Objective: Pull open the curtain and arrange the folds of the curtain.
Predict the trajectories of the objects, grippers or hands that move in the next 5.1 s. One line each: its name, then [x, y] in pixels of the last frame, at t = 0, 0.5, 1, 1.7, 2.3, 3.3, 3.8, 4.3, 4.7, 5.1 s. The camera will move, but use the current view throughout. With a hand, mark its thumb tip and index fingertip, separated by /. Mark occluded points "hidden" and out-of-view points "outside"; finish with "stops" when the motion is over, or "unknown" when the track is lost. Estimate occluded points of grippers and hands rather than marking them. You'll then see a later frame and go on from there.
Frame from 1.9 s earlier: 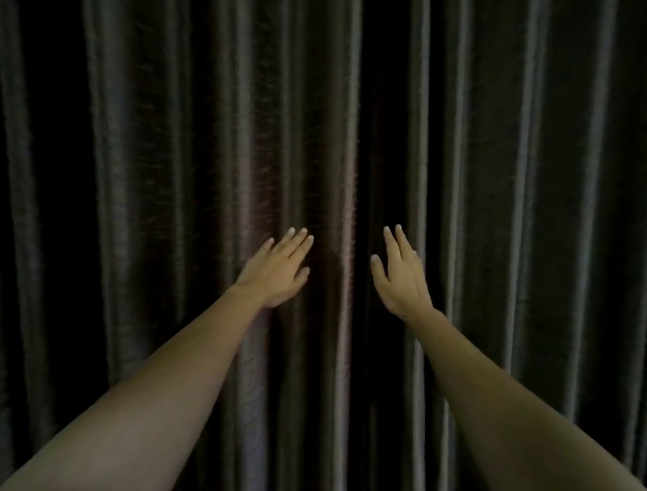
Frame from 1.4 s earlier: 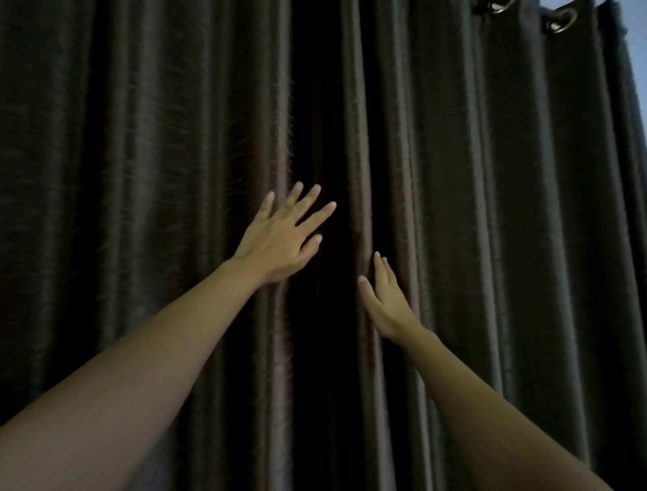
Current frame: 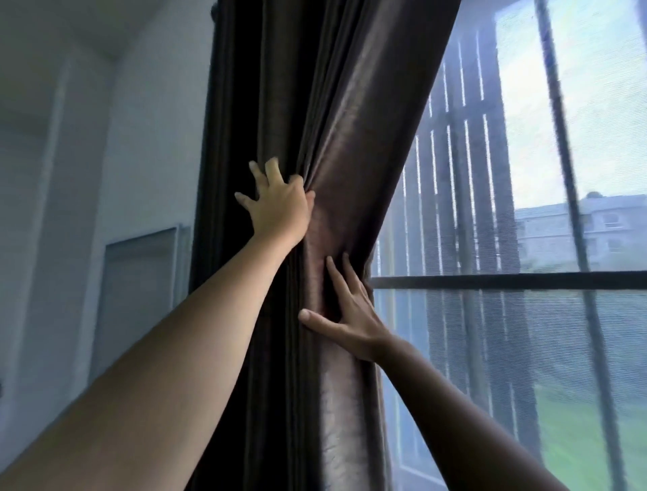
dark brown curtain panel: [308, 248] [221, 240] [208, 242] [222, 275] [342, 240] hidden hidden hidden hidden hidden
left hand: [306, 191]/[290, 188] [214, 209]/[201, 207] [199, 229]/[188, 213] [246, 205]/[261, 157] outside unknown
right hand: [293, 314]/[323, 254] [185, 312]/[225, 260] [172, 329]/[210, 270] [256, 291]/[276, 245] outside unknown

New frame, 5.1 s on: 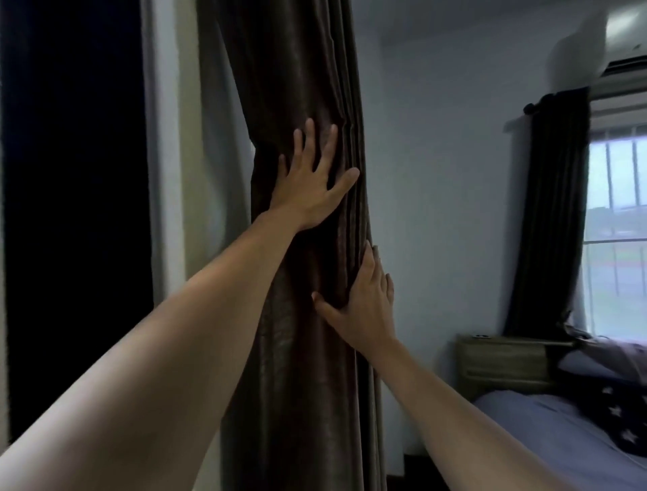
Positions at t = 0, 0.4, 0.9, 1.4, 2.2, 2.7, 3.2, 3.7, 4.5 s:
dark brown curtain panel: [311, 253] [317, 243] [329, 249] [407, 300] [507, 451] [410, 442] [427, 471] [436, 468] outside
left hand: [355, 171]/[331, 124] [350, 173]/[328, 135] [343, 181]/[311, 141] [312, 210]/[344, 229] [185, 464]/outside unknown
right hand: [310, 291]/[368, 238] [317, 270]/[359, 226] [316, 281]/[348, 234] [397, 292]/[313, 281] [419, 305]/[399, 251] outside outside outside outside

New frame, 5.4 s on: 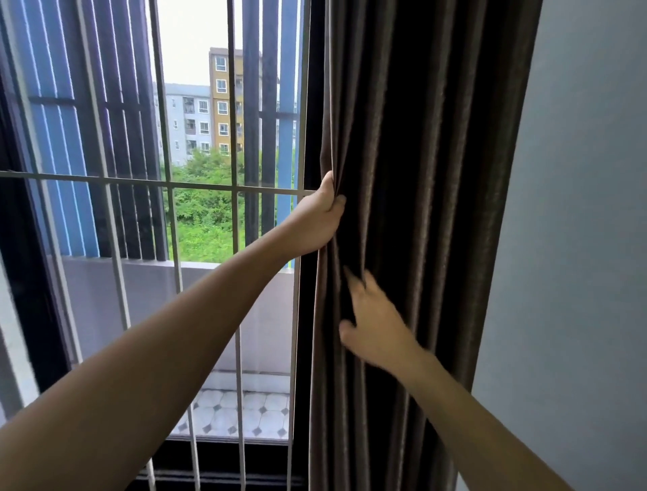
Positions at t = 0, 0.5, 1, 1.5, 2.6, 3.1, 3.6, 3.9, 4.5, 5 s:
dark brown curtain panel: [409, 243] [411, 248] [410, 239] [409, 238] [399, 249] [405, 255] [418, 261] [419, 263] [385, 260] [388, 243]
left hand: [342, 195]/[342, 176] [357, 206]/[365, 189] [352, 218]/[354, 211] [355, 226]/[353, 231] [368, 231]/[377, 223] [360, 237]/[376, 233] [377, 243]/[400, 239] [398, 234]/[400, 230] [383, 233]/[391, 215] [389, 240]/[396, 217]
right hand: [342, 318]/[345, 263] [337, 369]/[328, 318] [364, 347]/[355, 333] [376, 275]/[380, 254] [397, 256]/[432, 218] [369, 303]/[366, 283] [369, 317]/[366, 297] [361, 334]/[362, 308] [408, 312]/[395, 275] [388, 336]/[372, 300]

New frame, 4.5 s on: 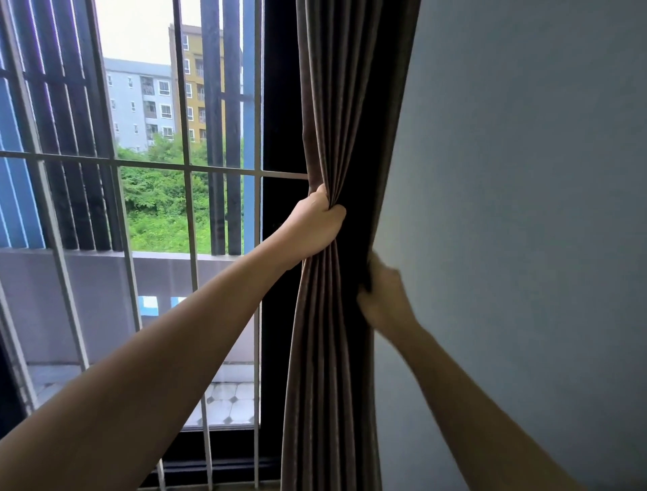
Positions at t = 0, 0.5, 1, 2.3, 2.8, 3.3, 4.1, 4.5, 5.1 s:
dark brown curtain panel: [342, 238] [345, 221] [344, 217] [352, 201] [372, 202] [379, 222] [493, 240] [446, 251] [357, 249]
brown fabric tieback strap: hidden [364, 399] [364, 399] hidden hidden hidden [359, 396] [321, 391] [267, 353]
left hand: [339, 211]/[347, 194] [343, 217]/[352, 195] [348, 215]/[351, 212] [325, 219]/[336, 226] [359, 220]/[377, 220] [372, 220]/[362, 209] [363, 347]/[354, 344] [339, 332]/[335, 345] [319, 317]/[298, 321]
right hand: [364, 288]/[353, 254] [345, 312]/[330, 278] [315, 321]/[322, 286] [366, 221]/[322, 228] [296, 283]/[335, 246] [353, 295]/[364, 258] [466, 272]/[472, 261] [422, 274]/[425, 262] [334, 280]/[342, 261]

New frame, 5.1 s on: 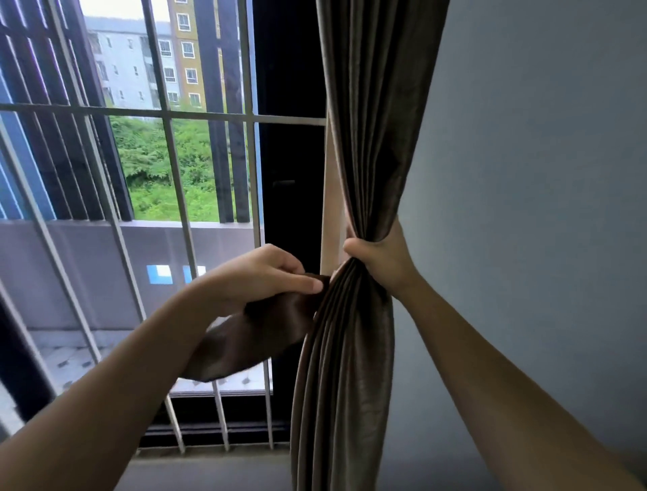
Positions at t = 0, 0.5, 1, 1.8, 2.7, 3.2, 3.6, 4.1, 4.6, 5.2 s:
dark brown curtain panel: [369, 208] [356, 168] [354, 153] [353, 150] [352, 161] [354, 164] [356, 164] [357, 171] [351, 170] [350, 175]
brown fabric tieback strap: [258, 334] [371, 342] [380, 346] [393, 312] [402, 303] [353, 295] [355, 295] [353, 298] [346, 296] [334, 293]
left hand: [324, 289]/[299, 293] [369, 299]/[364, 304] [375, 286]/[380, 288] [380, 256]/[328, 230] [380, 265]/[336, 233] [339, 275]/[350, 239] [341, 276]/[354, 257] [347, 274]/[349, 263] [328, 258]/[322, 264] [315, 236]/[330, 264]
right hand: [342, 244]/[352, 223] [324, 200]/[344, 175] [318, 182]/[342, 163] [316, 185]/[338, 166] [382, 249]/[387, 246] [344, 303]/[352, 245] [348, 302]/[346, 246] [348, 304]/[348, 249] [342, 300]/[348, 249] [340, 299]/[350, 247]

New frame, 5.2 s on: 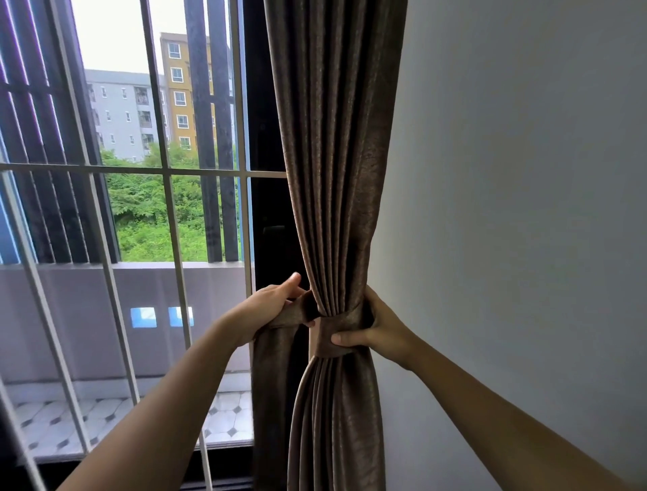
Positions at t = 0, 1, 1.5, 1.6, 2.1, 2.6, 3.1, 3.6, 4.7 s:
dark brown curtain panel: [336, 223] [336, 224] [330, 241] [333, 237] [336, 239] [340, 246] [330, 244] [329, 238] [311, 241]
brown fabric tieback strap: [323, 334] [329, 334] [326, 329] [326, 330] [327, 335] [347, 340] [359, 352] [356, 330] [329, 327]
left hand: [304, 279]/[319, 305] [315, 302]/[320, 300] [290, 316]/[277, 323] [292, 325]/[278, 332] [285, 341]/[264, 355] [342, 358]/[316, 381] [336, 338]/[347, 349] [344, 328]/[340, 302] [315, 316]/[306, 305]
right hand: [330, 339]/[338, 288] [340, 331]/[349, 291] [330, 337]/[339, 301] [332, 339]/[340, 305] [335, 345]/[343, 310] [369, 343]/[352, 311] [348, 373]/[348, 310] [375, 330]/[356, 299] [376, 317]/[371, 314]

